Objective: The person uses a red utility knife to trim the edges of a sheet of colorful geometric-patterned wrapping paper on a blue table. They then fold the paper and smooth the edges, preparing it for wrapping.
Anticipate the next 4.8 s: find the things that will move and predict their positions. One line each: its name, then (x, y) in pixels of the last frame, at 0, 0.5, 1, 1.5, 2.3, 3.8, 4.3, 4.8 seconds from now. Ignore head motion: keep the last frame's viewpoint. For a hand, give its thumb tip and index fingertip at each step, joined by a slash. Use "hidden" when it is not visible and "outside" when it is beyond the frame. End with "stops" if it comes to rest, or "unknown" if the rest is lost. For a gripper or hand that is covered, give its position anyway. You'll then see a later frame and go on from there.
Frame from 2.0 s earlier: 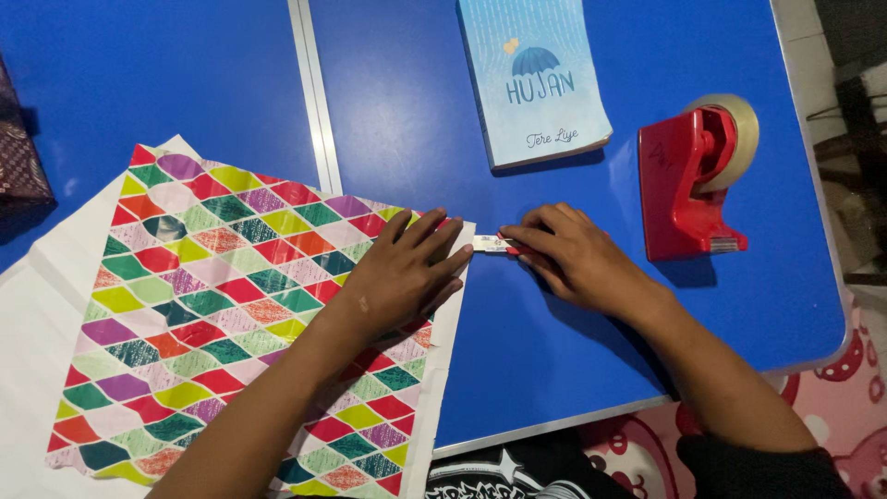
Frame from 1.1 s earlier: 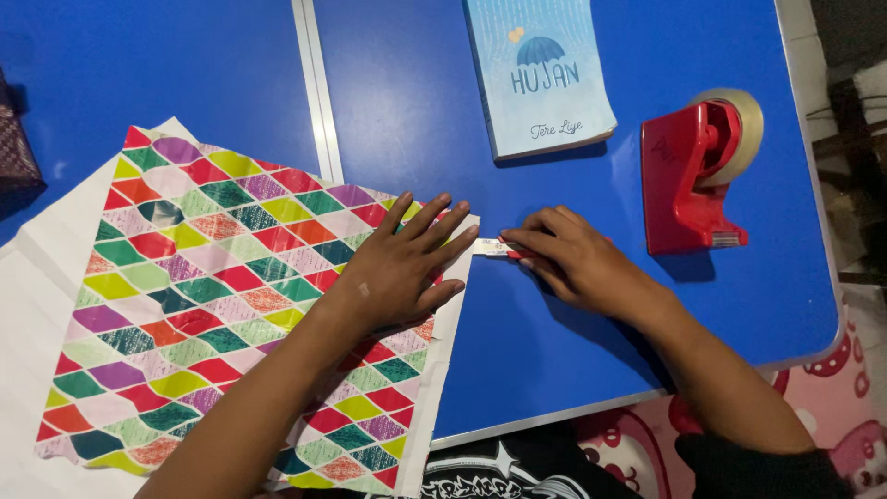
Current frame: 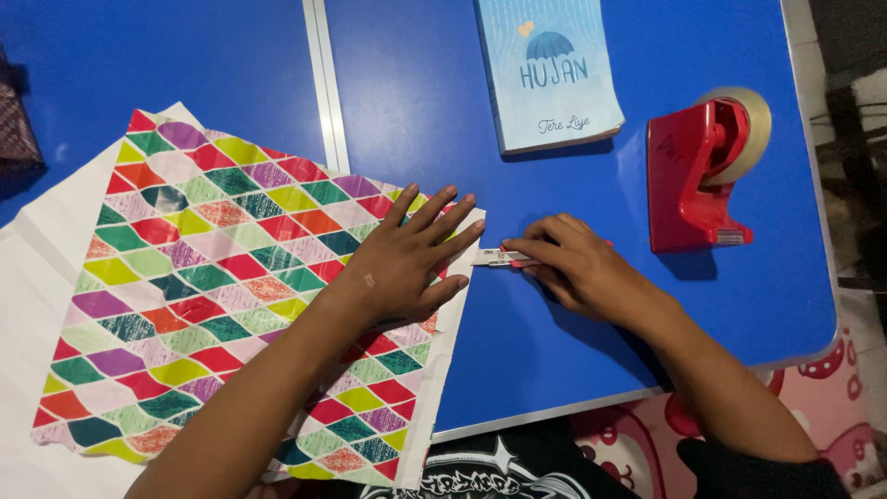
red utility knife: (538, 255) (540, 246) (542, 240) (538, 248) (536, 253) (536, 244) (555, 244) (559, 233)
left hand: (466, 281)/(480, 223) (466, 281)/(480, 224) (465, 282)/(481, 225) (466, 281)/(480, 223) (465, 278)/(481, 224) (465, 276)/(481, 222) (463, 255)/(471, 209) (473, 278)/(470, 205)
right hand: (528, 272)/(505, 244) (525, 261)/(503, 231) (526, 259)/(500, 236) (521, 270)/(497, 245) (523, 274)/(496, 249) (542, 269)/(499, 245) (552, 251)/(546, 214) (549, 246)/(560, 207)

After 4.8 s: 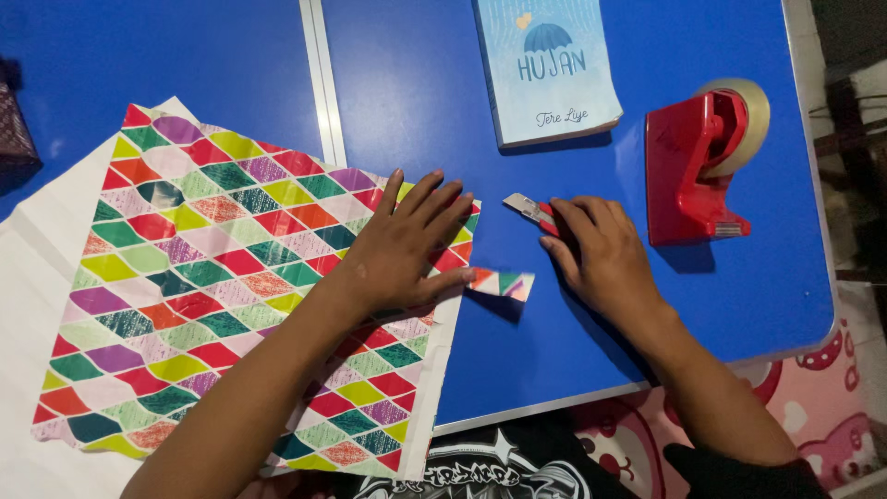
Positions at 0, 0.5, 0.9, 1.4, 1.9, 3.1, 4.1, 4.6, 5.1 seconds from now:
colorful diamond-patterned wrapping paper: (256, 302) (273, 298) (270, 298) (260, 289) (286, 319) (282, 336) stops
red utility knife: (554, 227) (552, 308) (482, 367) (495, 357) (531, 311) (492, 246) (481, 252) (476, 255) (477, 259)
narrow strip of wrapping paper: (464, 298) (474, 321) (461, 309) (452, 300) (475, 278) (428, 291) stops
left hand: (468, 274)/(464, 200) (471, 295)/(465, 197) (466, 257)/(445, 164) (440, 255)/(417, 158) (446, 260)/(448, 213) (469, 277)/(449, 188) (451, 245)/(455, 186) stops
right hand: (544, 241)/(555, 202) (528, 318)/(532, 291) (452, 391)/(447, 333) (467, 379)/(456, 318) (500, 327)/(505, 267) (484, 252)/(485, 215) (473, 258)/(470, 216) (469, 261)/(469, 219) (473, 270)/(477, 222)

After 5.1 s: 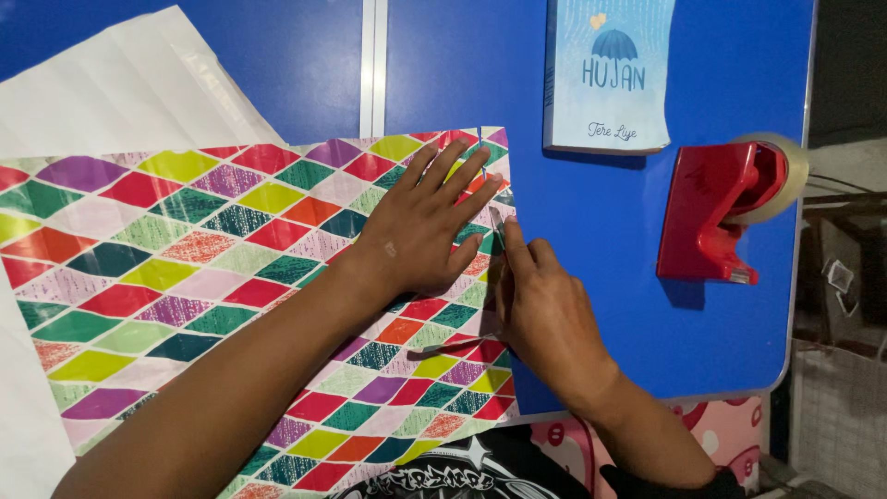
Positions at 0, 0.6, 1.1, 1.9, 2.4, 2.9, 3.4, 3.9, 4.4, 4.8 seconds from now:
red utility knife: (506, 263) (507, 268) (509, 276) (513, 288) (512, 294) (512, 301) (513, 312) (512, 321) (597, 264) (594, 259)
narrow strip of wrapping paper: (492, 319) (492, 319) (492, 319) (492, 319) (492, 319) (492, 319) (492, 319) (492, 319) (492, 319) (502, 274)
left hand: (477, 238)/(494, 177) (476, 237)/(494, 176) (477, 236)/(493, 175) (477, 238)/(492, 175) (477, 239)/(492, 174) (474, 238)/(490, 173) (473, 235)/(488, 172) (472, 235)/(486, 171) (484, 247)/(477, 154) (489, 250)/(476, 152)
right hand: (500, 274)/(512, 222) (500, 280)/(507, 227) (507, 290)/(509, 238) (508, 304)/(510, 248) (509, 314)/(513, 261) (512, 323)/(514, 272) (513, 335)/(514, 281) (512, 346)/(514, 292) (590, 260)/(601, 228) (492, 233)/(508, 234)

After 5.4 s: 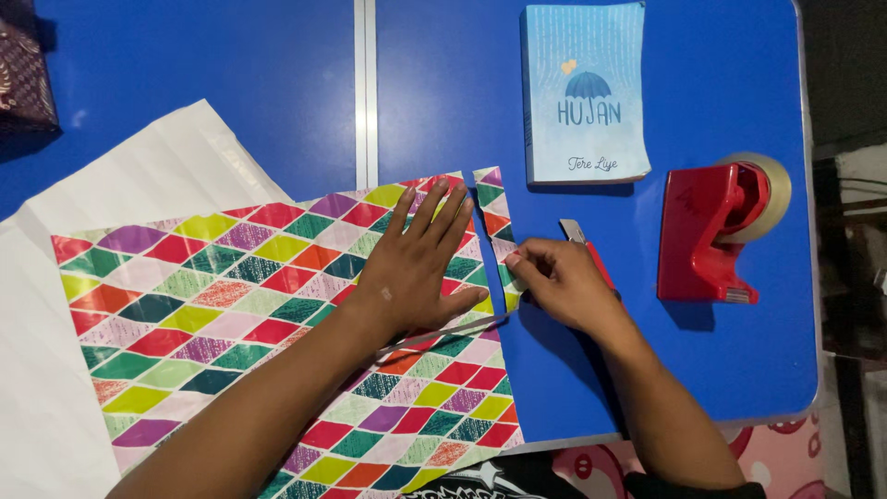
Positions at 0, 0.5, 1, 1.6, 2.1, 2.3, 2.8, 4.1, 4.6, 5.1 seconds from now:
colorful diamond-patterned wrapping paper: (291, 347) (331, 387) (325, 421) (412, 398) (410, 434) (421, 455) (334, 394) stops
red utility knife: (595, 265) (595, 265) (595, 265) (595, 265) (595, 265) (595, 265) (630, 290) (505, 369) (496, 377) (495, 389)
narrow strip of wrapping paper: (510, 298) (672, 297) (807, 335) (767, 332) stops
left hand: (483, 293)/(462, 201) (475, 272)/(440, 190) (447, 260)/(439, 192) (514, 305)/(488, 209) (444, 310)/(436, 204) (440, 350)/(410, 262) (422, 397)/(426, 322) (511, 416)/(509, 363) (497, 410)/(497, 356) (488, 413)/(497, 362)
right hand: (511, 259)/(517, 275) (714, 280)/(703, 262) (771, 356)/(817, 354) (567, 412)/(572, 392) (467, 445)/(486, 373) (508, 425)/(513, 379) (625, 325)/(646, 297) (510, 402)/(525, 383) (503, 404)/(513, 382) (503, 446)/(502, 425)

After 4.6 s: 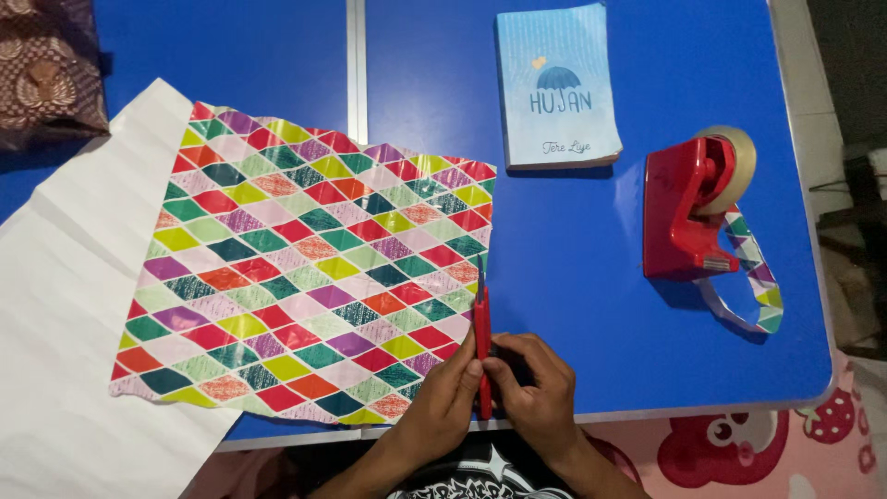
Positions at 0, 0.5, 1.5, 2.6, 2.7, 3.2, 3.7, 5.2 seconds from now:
colorful diamond-patterned wrapping paper: (312, 270) (312, 270) (312, 270) (277, 278) (281, 276) (329, 269) (340, 259) (325, 278)
red utility knife: (482, 337) (473, 342) (476, 334) (693, 366) (734, 358) (744, 333) (733, 328) (733, 328)
narrow strip of wrapping paper: (768, 312) (768, 312) (768, 312) (768, 312) (768, 312) (768, 312) (550, 324) (532, 364)
left hand: (479, 362)/(485, 318) (467, 359)/(481, 319) (464, 352)/(465, 311) (441, 341)/(419, 282) (444, 344)/(422, 282) (470, 374)/(454, 309) (488, 382)/(486, 327) (535, 355)/(541, 344)
right hand: (486, 359)/(497, 340) (484, 396)/(480, 370) (481, 381)/(492, 361) (678, 396)/(655, 386) (700, 385)/(700, 380) (679, 355)/(712, 364) (563, 371)/(574, 366) (541, 383)/(540, 330)

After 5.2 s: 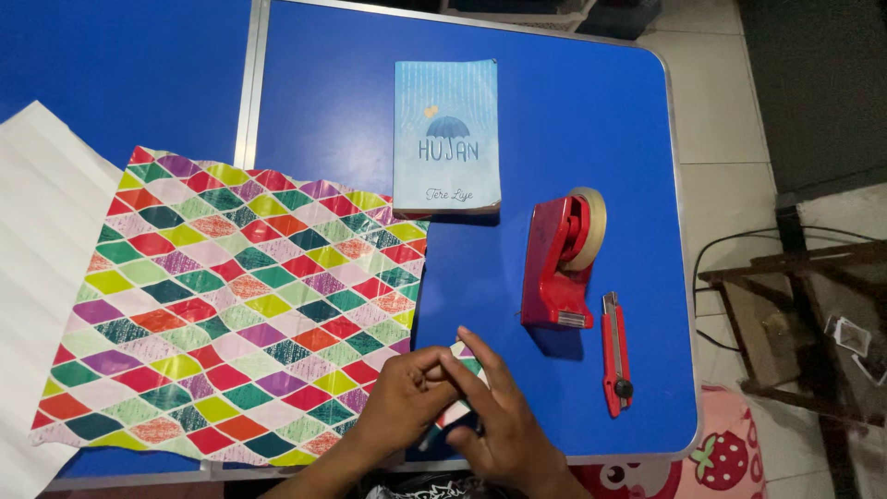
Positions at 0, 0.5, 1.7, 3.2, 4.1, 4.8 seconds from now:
colorful diamond-patterned wrapping paper: (238, 308) (238, 308) (238, 308) (238, 308) (226, 306) (297, 172)
narrow strip of wrapping paper: (457, 388) (515, 409) hidden (415, 482) (660, 336) (660, 336)
left hand: (461, 380)/(469, 369) (431, 380)/(432, 352) (371, 432)/(371, 428) (382, 425)/(383, 432) outside/(324, 466) (283, 447)/(255, 442)
right hand: (458, 407)/(454, 356) (523, 377)/(526, 388) (333, 437)/(328, 394) (381, 457)/(390, 417) (374, 435)/(390, 364) (452, 336)/(444, 303)

